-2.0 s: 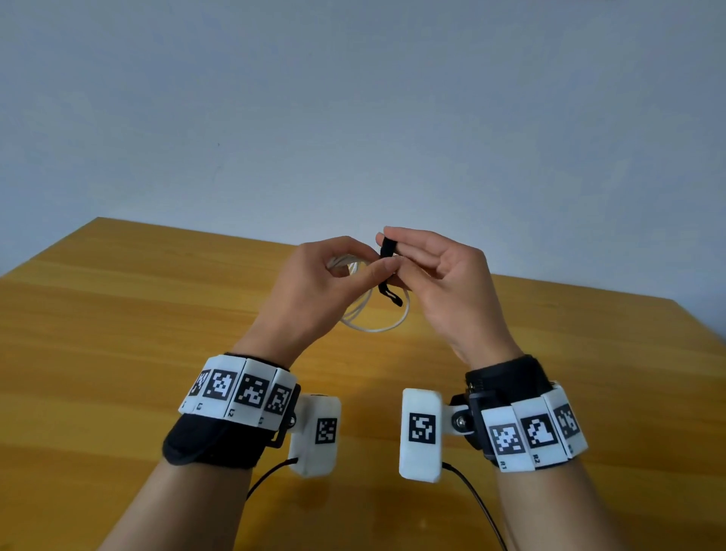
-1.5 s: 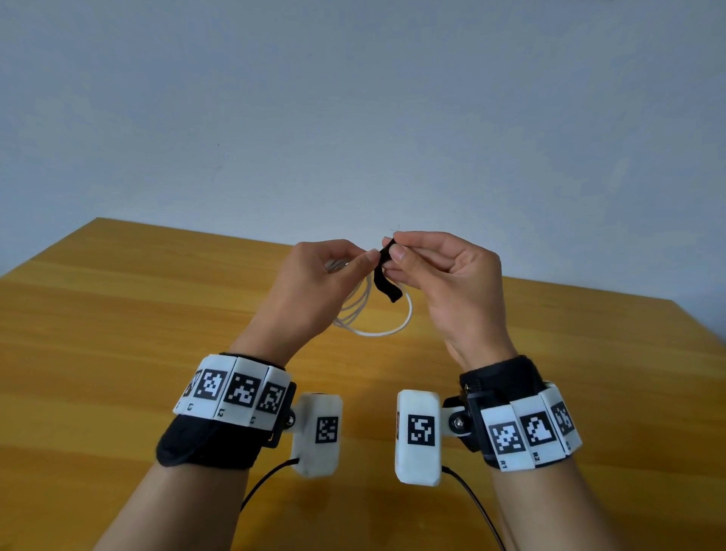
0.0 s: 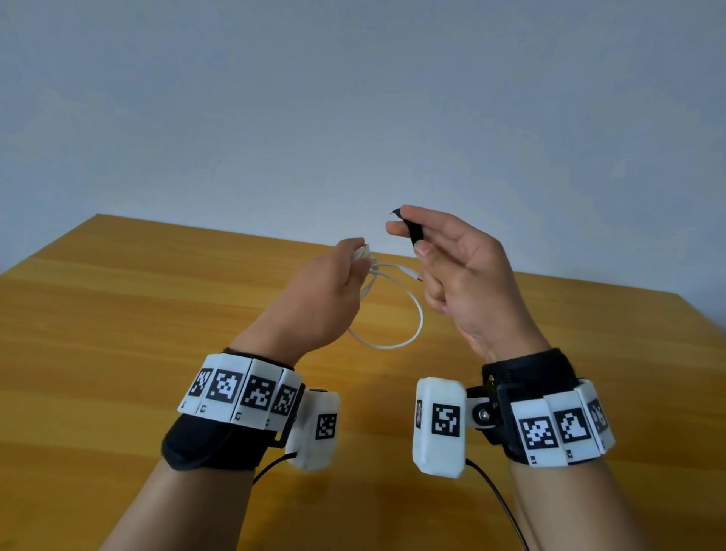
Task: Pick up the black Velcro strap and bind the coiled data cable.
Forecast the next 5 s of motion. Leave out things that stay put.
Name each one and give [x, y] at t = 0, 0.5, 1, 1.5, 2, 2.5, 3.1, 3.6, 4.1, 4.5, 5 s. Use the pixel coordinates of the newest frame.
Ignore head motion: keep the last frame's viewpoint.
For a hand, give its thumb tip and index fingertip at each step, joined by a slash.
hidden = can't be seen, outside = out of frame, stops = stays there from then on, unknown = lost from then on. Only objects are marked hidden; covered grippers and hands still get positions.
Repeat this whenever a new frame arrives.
black Velcro strap: [414, 233] [403, 258] [410, 278] [379, 261] [374, 246] [380, 253] [377, 241] [375, 238] [368, 256] [367, 264] [365, 252]
coiled white data cable: [374, 290] [380, 292] [376, 289] [368, 272] [378, 264] [380, 265] [384, 254] [387, 258] [375, 271] stops
left hand: [365, 256]/[365, 238] [372, 282]/[384, 256] [359, 281]/[392, 264] [357, 245]/[364, 250] [361, 228]/[363, 257] [374, 229]/[372, 259] [371, 223]/[367, 261] [379, 231]/[369, 269] [375, 240]/[372, 278] [362, 250]/[356, 287] [367, 251]/[360, 292]
right hand: [422, 249]/[405, 216] [410, 240]/[402, 228] [405, 247]/[414, 254] [388, 269]/[382, 266] [371, 264]/[381, 293] [380, 267]/[374, 270] [385, 250]/[367, 245] [386, 244]/[374, 236] [374, 259]/[370, 253] [364, 273]/[355, 265] [359, 284]/[356, 273]

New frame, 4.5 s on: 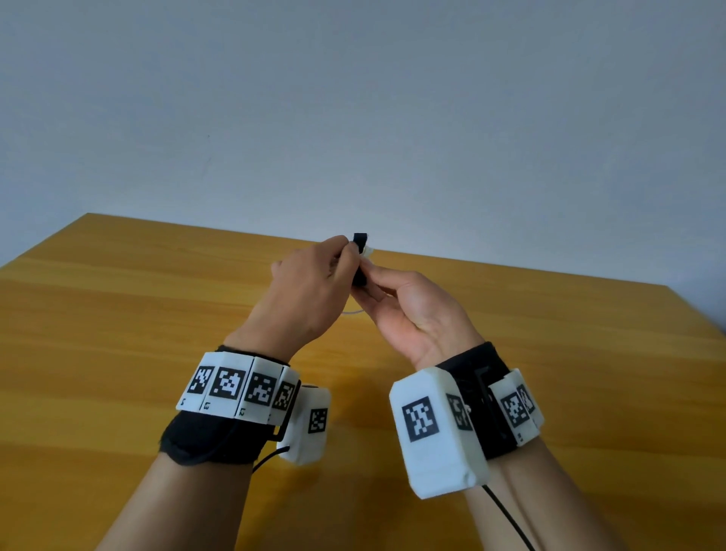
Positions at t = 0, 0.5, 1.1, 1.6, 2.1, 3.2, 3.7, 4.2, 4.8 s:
black Velcro strap: [360, 259] [358, 248] [355, 253] [379, 277] [368, 254] [368, 244] [374, 248] [381, 245] [353, 239]
coiled white data cable: [362, 273] [366, 271] [357, 277] [366, 287] [355, 256] [370, 249] [367, 240] [374, 228] [372, 230]
left hand: [354, 246]/[349, 282] [359, 246]/[354, 287] [348, 240]/[342, 282] [382, 252]/[379, 285] [362, 262]/[352, 277] [355, 235]/[356, 207] [365, 235]/[358, 228] [371, 222]/[369, 221] [361, 247]/[368, 240]
right hand: [357, 268]/[348, 261] [353, 279]/[349, 269] [380, 252]/[380, 289] [384, 244]/[380, 252] [387, 232]/[381, 252] [376, 267]/[370, 254] [377, 265]/[368, 246] [382, 258]/[372, 238] [367, 256]/[364, 252]

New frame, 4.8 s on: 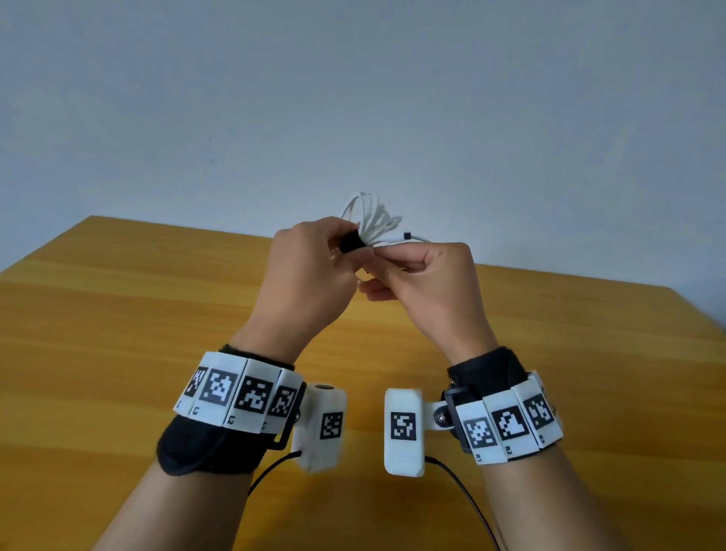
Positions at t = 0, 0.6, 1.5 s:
black Velcro strap: [353, 241] [354, 254] [350, 276]
coiled white data cable: [372, 232] [392, 270] [375, 295]
left hand: [361, 249]/[368, 241] [352, 246]/[366, 251] [356, 288]/[346, 271]
right hand: [367, 257]/[364, 254] [388, 264]/[385, 259] [385, 288]/[397, 283]

